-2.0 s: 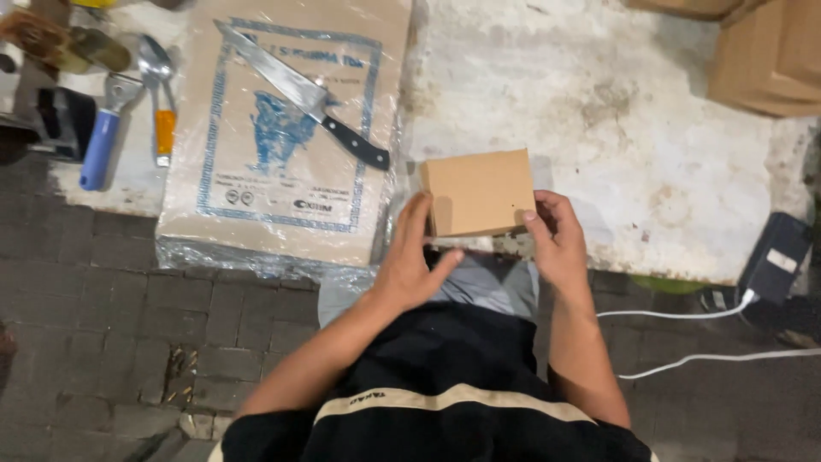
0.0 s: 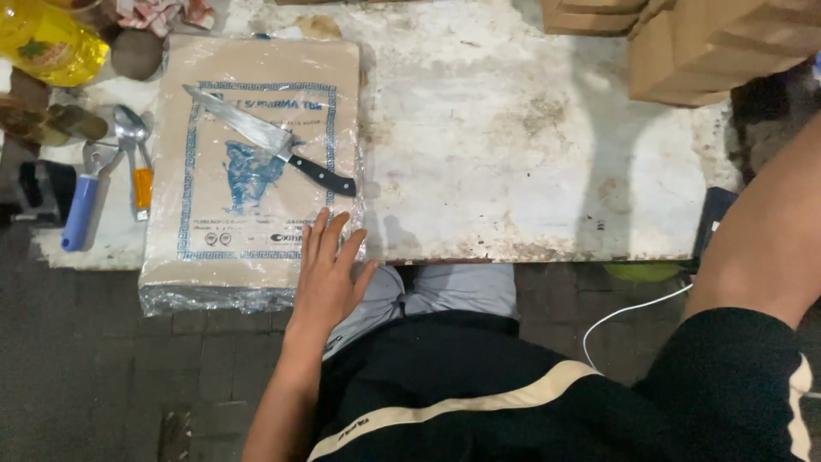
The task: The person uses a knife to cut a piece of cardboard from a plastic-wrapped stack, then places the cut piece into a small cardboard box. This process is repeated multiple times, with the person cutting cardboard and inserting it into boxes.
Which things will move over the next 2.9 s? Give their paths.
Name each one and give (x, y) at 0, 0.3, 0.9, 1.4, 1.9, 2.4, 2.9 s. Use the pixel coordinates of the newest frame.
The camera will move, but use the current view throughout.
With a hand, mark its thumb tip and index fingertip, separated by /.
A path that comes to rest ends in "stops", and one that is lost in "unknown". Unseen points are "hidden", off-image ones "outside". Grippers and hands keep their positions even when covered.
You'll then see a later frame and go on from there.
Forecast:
small brown cardboard box: hidden hidden (490, 180) (470, 196) stops
left hand: (375, 261)/(364, 232) (375, 257)/(364, 231) (246, 313)/(240, 314) (234, 301)/(237, 296) (258, 311)/(258, 302) (256, 293)/(255, 290) (242, 286)/(247, 305)

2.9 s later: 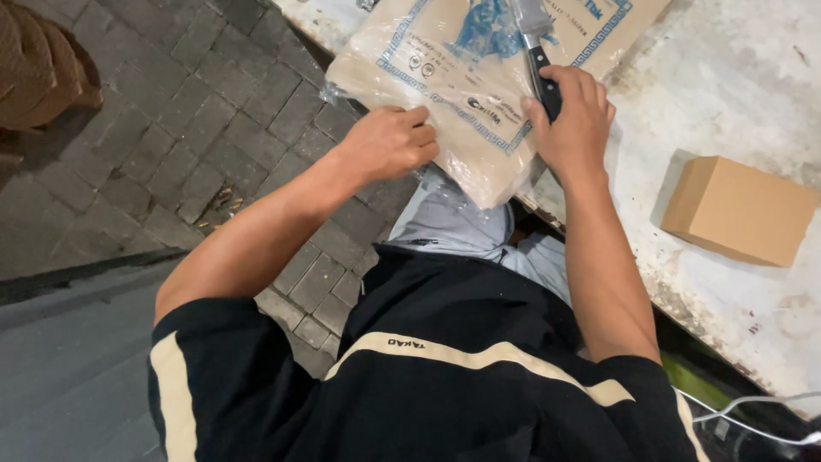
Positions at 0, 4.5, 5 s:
black-handled kitchen knife: (531, 26) hidden (695, 62)
brown paper sheet: hidden (251, 272) (500, 158)
left hand: (416, 132)/(410, 152) (215, 220)/(201, 222) (330, 104)/(337, 76)
right hand: (532, 102)/(544, 73) (143, 427)/(73, 370) (659, 85)/(673, 78)

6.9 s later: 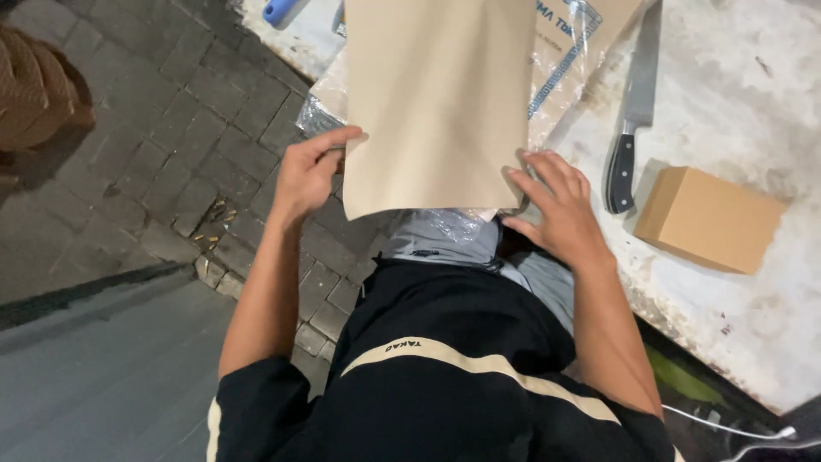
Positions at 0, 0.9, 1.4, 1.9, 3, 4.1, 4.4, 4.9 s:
brown paper sheet: (439, 90) (475, 98) (470, 88) (470, 80) (475, 74) (483, 76) (483, 83) (473, 86)
left hand: (333, 163)/(361, 135) (367, 146)/(363, 139) (368, 98)/(359, 95) (374, 84)/(360, 88) (466, 98)/(456, 36) (468, 134)/(459, 39) (446, 147)/(458, 45) (373, 139)/(357, 31)
right hand: (508, 220)/(508, 177) (559, 157)/(564, 150) (556, 135)/(566, 157) (561, 133)/(565, 157) (546, 133)/(568, 126) (480, 129)/(519, 81) (498, 137)/(537, 86) (497, 141)/(533, 89)

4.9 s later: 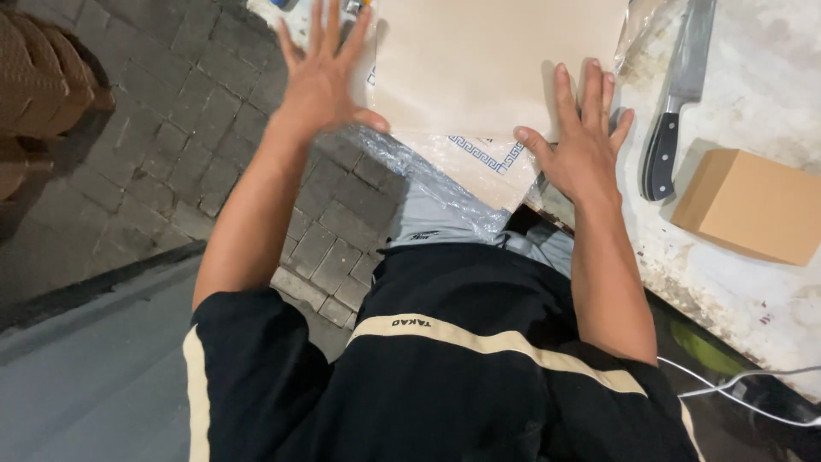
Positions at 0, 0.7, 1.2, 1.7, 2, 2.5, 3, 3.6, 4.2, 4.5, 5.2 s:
black-handled kitchen knife: (684, 83) (684, 83) (684, 83) (684, 83) (684, 83) (684, 83) (684, 83) (684, 83) (677, 150) (680, 201) (581, 250)
brown paper sheet: (494, 67) (495, 63) (459, 56) (448, 59) (450, 60) (478, 81) (481, 82) (484, 73) (482, 72) (484, 61) (482, 76)
left hand: (386, 128)/(365, 7) (462, 123)/(474, 80) (433, 121)/(441, 77) (481, 132)/(490, 83) (481, 136)/(489, 86) (441, 134)/(467, 137) (469, 198)/(487, 184) (514, 200)/(512, 132) (445, 114)/(468, 74) (545, 153)/(557, 135) (466, 143)/(484, 146)
right hand: (520, 129)/(563, 67) (476, 124)/(502, 69) (610, 138)/(676, 79) (518, 119)/(593, 59) (554, 121)/(621, 59) (576, 183)/(591, 121) (593, 146)/(577, 131) (620, 166)/(637, 147) (646, 214)/(673, 175) (642, 268)/(671, 235) (593, 313)/(603, 289)

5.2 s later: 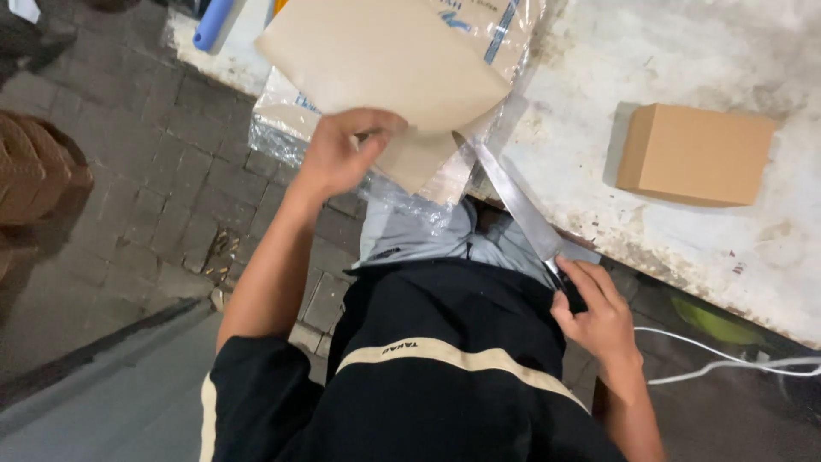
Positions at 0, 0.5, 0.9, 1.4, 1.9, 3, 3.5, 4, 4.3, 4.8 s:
black-handled kitchen knife: (529, 225) (502, 155) (470, 181) (478, 159) (485, 150) (494, 161) (490, 144) (486, 165) (485, 148) (482, 114)
brown paper sheet: (385, 71) (399, 77) (379, 74) (376, 84) (381, 78) (390, 85) (392, 91) (400, 132) (401, 129) (400, 123)
left hand: (387, 137)/(404, 136) (487, 169)/(480, 86) (399, 198)/(445, 140) (488, 119)/(470, 64) (488, 120)/(461, 60) (475, 113)/(450, 53) (474, 117)/(453, 59) (466, 94)/(445, 33) stops
right hand: (555, 286)/(557, 259) (514, 224)/(521, 191) (478, 252)/(489, 216) (481, 222)/(491, 187) (487, 219)/(496, 185) (487, 226)/(495, 194) (489, 211)/(498, 176) (488, 226)/(493, 187) (492, 218)/(490, 171) (487, 187)/(494, 150)

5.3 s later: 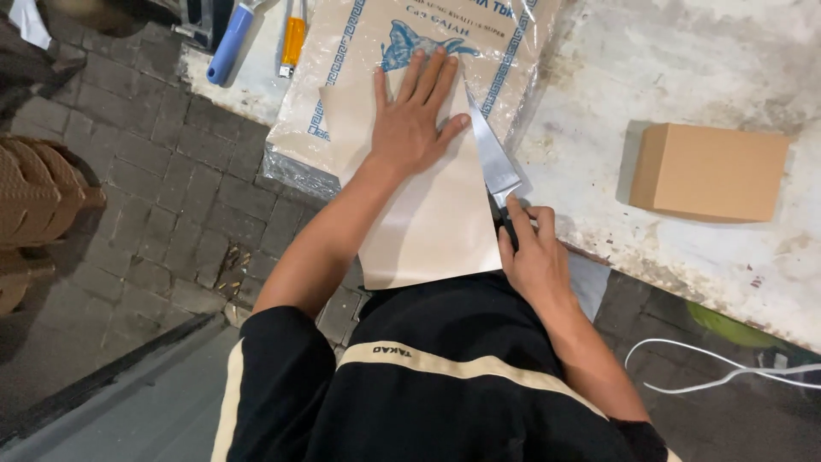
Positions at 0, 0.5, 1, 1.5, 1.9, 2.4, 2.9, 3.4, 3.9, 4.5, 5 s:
black-handled kitchen knife: (498, 169) (491, 146) (500, 157) (580, 140) (585, 104) (589, 107) (587, 111) (585, 117) stops
brown paper sheet: (413, 177) (413, 174) (416, 175) (413, 177) (417, 148) (392, 26) (331, 86) (408, 126) (416, 132) (407, 111) (409, 128)
cut half of brown paper sheet: hidden hidden hidden hidden hidden (427, 39) (382, 67) stops
left hand: (470, 117)/(454, 58) (471, 119)/(457, 61) (472, 118)/(457, 60) (451, 118)/(436, 46) (386, 33)/(404, 29) (245, 8)/(243, 15) (361, 147)/(365, 138) (436, 214)/(437, 193) (355, 162)/(352, 163) (348, 139)/(345, 146) (344, 143)/(344, 157)
right hand: (504, 230)/(509, 199) (497, 215)/(503, 180) (505, 221)/(512, 188) (575, 220)/(592, 188) (575, 175)/(595, 141) (577, 178)/(599, 147) (553, 181)/(591, 140) (487, 178)/(464, 172) (478, 148)/(501, 155) (477, 135)/(493, 146) (471, 133)/(492, 143)

